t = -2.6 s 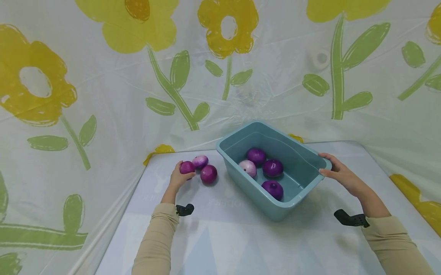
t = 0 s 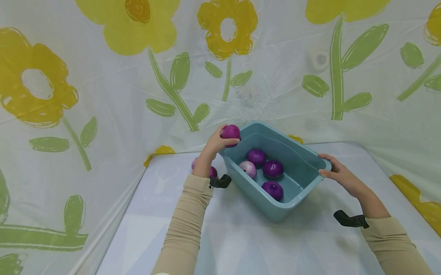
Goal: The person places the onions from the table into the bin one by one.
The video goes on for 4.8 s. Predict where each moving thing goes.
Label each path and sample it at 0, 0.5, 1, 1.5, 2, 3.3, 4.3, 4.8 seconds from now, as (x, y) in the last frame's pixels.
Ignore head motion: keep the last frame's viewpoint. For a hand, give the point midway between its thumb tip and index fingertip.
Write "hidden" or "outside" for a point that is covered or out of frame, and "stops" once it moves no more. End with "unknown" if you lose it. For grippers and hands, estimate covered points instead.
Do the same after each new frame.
magenta striped onion: (231, 134) (248, 140) (261, 182) stops
dark red-purple onion: (212, 173) (212, 173) (212, 173) (212, 173) (212, 173) (209, 173) (205, 166) (202, 156)
left hand: (231, 132) (248, 137) (253, 141) (232, 139) (210, 146) (208, 173) (204, 165) (201, 155)

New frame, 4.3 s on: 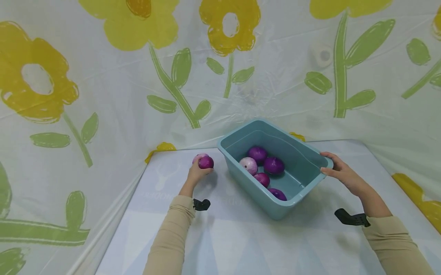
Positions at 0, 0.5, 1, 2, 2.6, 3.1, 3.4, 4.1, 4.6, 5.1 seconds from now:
dark red-purple onion: (206, 163) (203, 153) (198, 141) (217, 129) (239, 132) (256, 145) (292, 188) stops
left hand: (206, 163) (202, 153) (197, 140) (217, 128) (240, 131) (254, 141) (252, 141) (226, 134) (206, 133) (202, 147)

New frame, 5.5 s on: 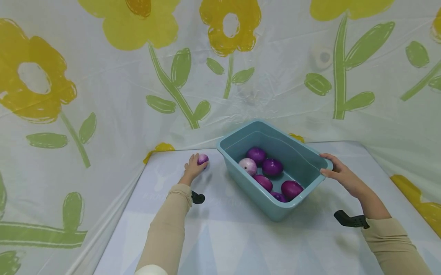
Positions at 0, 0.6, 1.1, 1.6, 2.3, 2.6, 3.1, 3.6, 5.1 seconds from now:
purple and white onion: (202, 160) (202, 164) (205, 167) (203, 163) (198, 150) (196, 143) (202, 129) (221, 125) (288, 169)
left hand: (201, 158) (202, 166) (205, 167) (203, 162) (196, 148) (195, 141) (200, 126) (220, 121) (266, 145)

